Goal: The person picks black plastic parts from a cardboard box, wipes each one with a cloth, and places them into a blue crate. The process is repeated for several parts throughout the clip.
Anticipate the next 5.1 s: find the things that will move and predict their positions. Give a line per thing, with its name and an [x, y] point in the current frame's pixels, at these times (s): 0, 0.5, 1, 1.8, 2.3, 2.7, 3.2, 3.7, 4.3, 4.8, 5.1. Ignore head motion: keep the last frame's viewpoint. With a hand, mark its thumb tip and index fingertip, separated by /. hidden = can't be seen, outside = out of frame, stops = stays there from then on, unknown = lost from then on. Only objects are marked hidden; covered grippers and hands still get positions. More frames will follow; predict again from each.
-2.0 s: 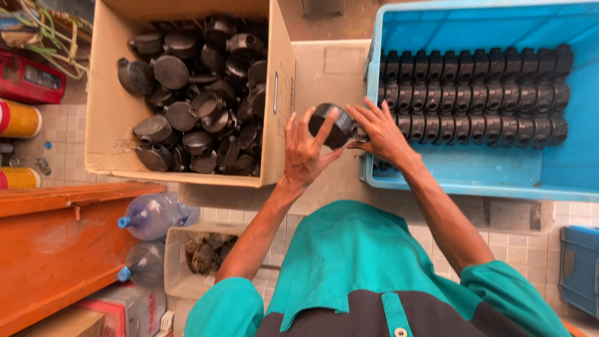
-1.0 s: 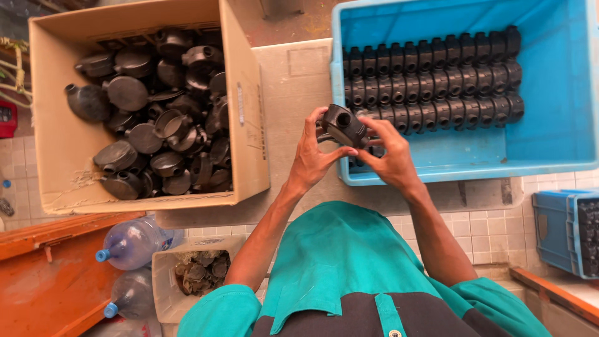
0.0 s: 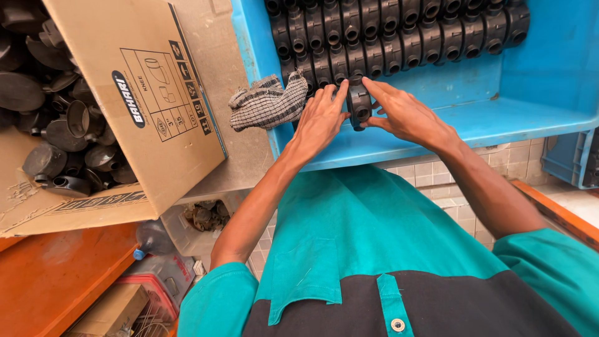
black round plastic junction box: [358, 103] [347, 111] [347, 107] [340, 104] stops
black round plastic junction box: [44, 161] [44, 161] [44, 161] [44, 161] [44, 161] [44, 158] [1, 158] [125, 149] [215, 142] [214, 149] [198, 157]
grey checkered cloth: [268, 103] [268, 103] [268, 103] [268, 103] [268, 103] [268, 103] [268, 103] [268, 103] [254, 98] [220, 133] [219, 145]
left hand: [348, 112]/[346, 82] [339, 129]/[338, 106] [327, 126]/[335, 104] [321, 156]/[318, 141] [36, 193]/[15, 185] [75, 167]/[41, 156] [34, 178]/outside [112, 184]/[70, 184] [234, 158]/[196, 141] [235, 170]/[191, 145] [222, 184]/[173, 156]
right hand: [368, 122]/[361, 74] [361, 122]/[351, 93] [359, 115]/[353, 91] [333, 102]/[339, 90] [60, 206]/[40, 185] [33, 176]/[38, 148] outside/[35, 146] [154, 154]/[150, 125] [255, 120]/[254, 95] [230, 165]/[230, 137] [231, 175]/[221, 152]

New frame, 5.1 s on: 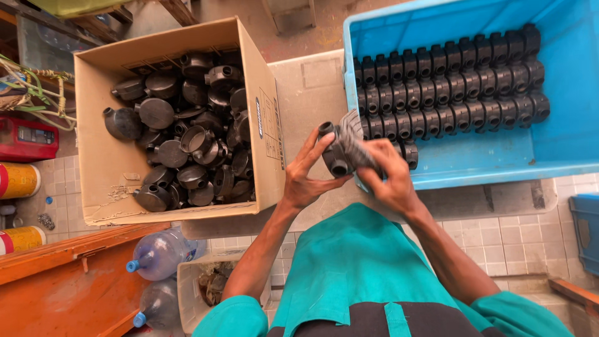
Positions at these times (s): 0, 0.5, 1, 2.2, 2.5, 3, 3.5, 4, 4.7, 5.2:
black round plastic junction box: [335, 150] [335, 164] [328, 155] [335, 155] [341, 154] [339, 168] [328, 163] [317, 157] [332, 160] [323, 157]
grey checkered cloth: [355, 141] [341, 128] [349, 149] [352, 148] [360, 158] [363, 195] [354, 154] [331, 151] [341, 132] [330, 144]
left hand: [350, 174]/[331, 136] [353, 188]/[331, 148] [343, 178]/[326, 144] [346, 176]/[333, 148] [343, 168]/[331, 141] [348, 198]/[319, 144] [331, 176]/[326, 147] [327, 167]/[312, 138] [338, 169]/[324, 143] [336, 168]/[318, 140]
right hand: [357, 169]/[356, 146] [351, 146]/[346, 128] [347, 171]/[345, 159] [353, 162]/[349, 147] [333, 177]/[355, 140] [359, 170]/[342, 158] [360, 155]/[354, 132] [335, 175]/[329, 160] [343, 142]/[340, 131] [335, 166]/[332, 156]

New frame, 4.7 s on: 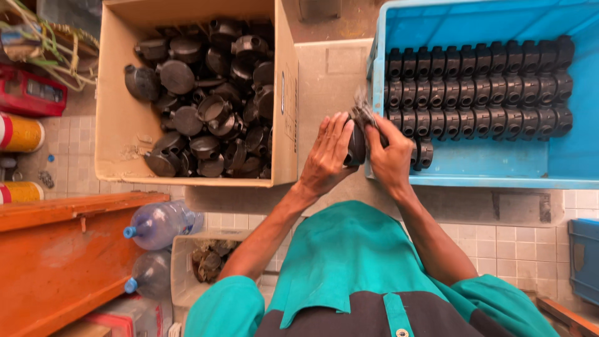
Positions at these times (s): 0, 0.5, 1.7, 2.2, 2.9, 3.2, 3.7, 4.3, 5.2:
black round plastic junction box: [355, 142] [346, 138] [353, 138] [348, 134] [349, 124] [351, 122] [348, 131] [345, 127] [353, 125]
grey checkered cloth: [366, 117] [355, 127] [369, 136] [370, 138] [371, 138] [371, 133] [367, 131] [369, 137] [381, 127]
left hand: [360, 153]/[353, 121] [358, 151]/[346, 119] [364, 158]/[355, 120] [351, 156]/[338, 107] [351, 135]/[345, 108] [358, 135]/[345, 106] [356, 147]/[343, 112] [360, 144]/[332, 111] [364, 145]/[343, 101]
right hand: [370, 125]/[368, 113] [359, 148]/[358, 136] [345, 164]/[368, 122] [348, 160]/[368, 126] [358, 152]/[369, 129] [367, 150]/[371, 132] [355, 156]/[357, 130] [356, 145]/[362, 129] [372, 137]/[380, 113]

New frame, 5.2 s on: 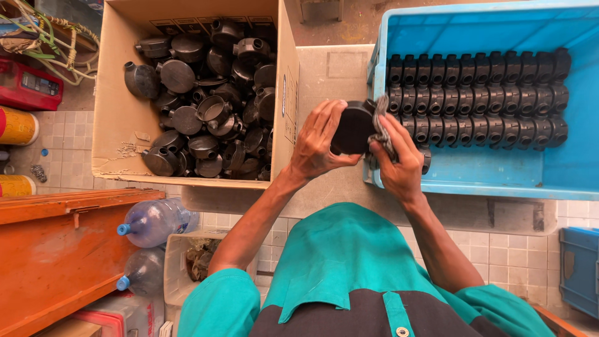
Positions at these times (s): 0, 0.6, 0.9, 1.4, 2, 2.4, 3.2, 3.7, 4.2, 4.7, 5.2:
black round plastic junction box: [354, 128] [347, 138] [353, 139] [354, 146] [355, 136] [357, 139] [362, 131] [362, 131] [360, 142] [359, 136] [356, 138]
grey checkered cloth: [382, 131] [373, 143] [379, 142] [377, 146] [374, 148] [377, 144] [389, 150] [391, 145] [385, 151] [387, 145] [379, 164]
left hand: [364, 149]/[345, 103] [363, 166]/[336, 112] [367, 170]/[341, 114] [358, 176]/[368, 113] [363, 182]/[357, 100] [355, 155]/[365, 112] [373, 157]/[351, 106] [363, 156]/[372, 109] [364, 168]/[371, 117] [358, 152]/[368, 118] [354, 170]/[358, 112]
right hand: [372, 141]/[381, 117] [362, 176]/[369, 132] [366, 164]/[375, 132] [369, 162]/[371, 134] [366, 164]/[370, 141] [366, 161]/[376, 132] [375, 150]/[390, 138] [379, 147]/[391, 136] [379, 174]/[378, 145] [368, 150]/[377, 137] [365, 146]/[375, 118]

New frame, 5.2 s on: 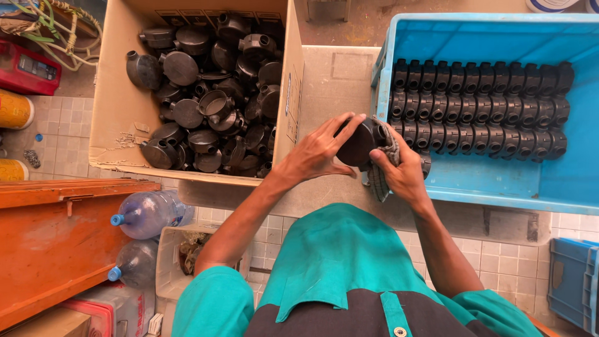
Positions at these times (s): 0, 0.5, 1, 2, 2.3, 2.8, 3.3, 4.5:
black round plastic junction box: [360, 141] [356, 135] [362, 128] [362, 126] [359, 137] [355, 127] [362, 134] [347, 143]
grey checkered cloth: [382, 168] [377, 141] [387, 149] [377, 158] [391, 147] [381, 153] [374, 166] [390, 118]
left hand: [356, 174]/[365, 115] [358, 162]/[357, 105] [361, 146]/[358, 107] [373, 144]/[352, 104] [366, 157]/[350, 113] [364, 149]/[342, 104] [373, 154]/[351, 112] [339, 151]/[349, 123]
right hand: [370, 149]/[381, 122] [363, 157]/[372, 125] [371, 153]/[386, 135] [382, 150]/[388, 127] [378, 157]/[377, 144] [380, 145]/[387, 135] [380, 135]/[388, 134] [349, 124]/[349, 101]

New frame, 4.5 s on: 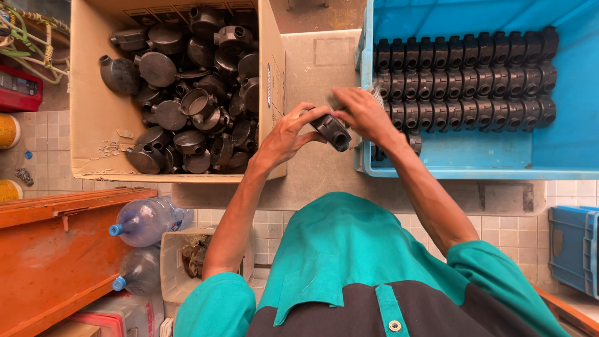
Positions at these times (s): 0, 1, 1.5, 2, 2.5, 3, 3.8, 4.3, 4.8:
black round plastic junction box: [331, 130] [426, 134] [463, 138] [427, 152] [426, 155] [428, 146] stops
left hand: [325, 140]/[331, 110] [419, 145]/[424, 103] [451, 141]/[464, 118] [428, 159]/[429, 135] [405, 158]/[413, 141] [421, 159]/[433, 125] [204, 125]/[176, 101] [176, 101]/[142, 69] [169, 94]/[136, 58]
right hand: [333, 111]/[331, 88] [445, 144]/[440, 125] [476, 142]/[476, 125] [429, 157]/[431, 143] [434, 154]/[438, 146] [446, 150]/[449, 134] [236, 127]/[229, 94] [156, 100]/[161, 65] [156, 83]/[167, 54]

